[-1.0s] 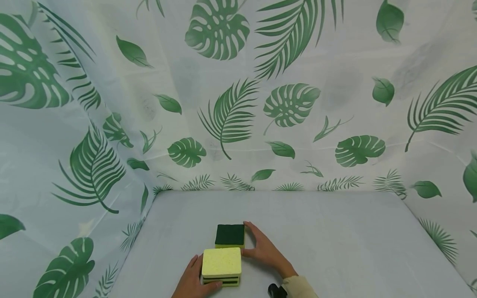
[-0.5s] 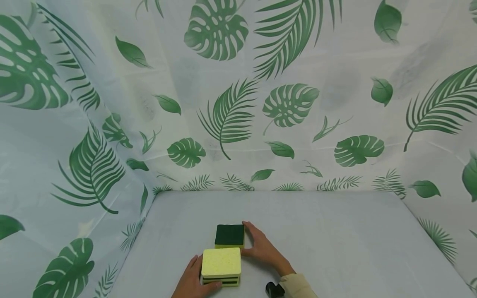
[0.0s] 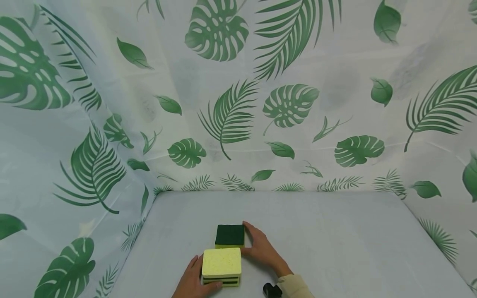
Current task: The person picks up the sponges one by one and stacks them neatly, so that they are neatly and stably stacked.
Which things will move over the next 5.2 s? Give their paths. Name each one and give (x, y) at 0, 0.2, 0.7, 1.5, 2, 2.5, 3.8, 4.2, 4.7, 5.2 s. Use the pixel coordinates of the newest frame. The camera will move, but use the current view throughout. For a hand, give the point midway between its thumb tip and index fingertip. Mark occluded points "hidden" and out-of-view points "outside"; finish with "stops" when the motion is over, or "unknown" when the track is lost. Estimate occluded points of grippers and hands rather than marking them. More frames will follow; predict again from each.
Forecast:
yellow sponge with dark green scouring top: (230, 236) (230, 237) (230, 237) (232, 235) (233, 235) (231, 233) (223, 244) (221, 250) (221, 253) (220, 257)
right hand: (248, 234) (247, 234) (248, 235) (249, 234) (250, 234) (249, 232) (243, 240) (240, 246) (240, 249) (239, 251)

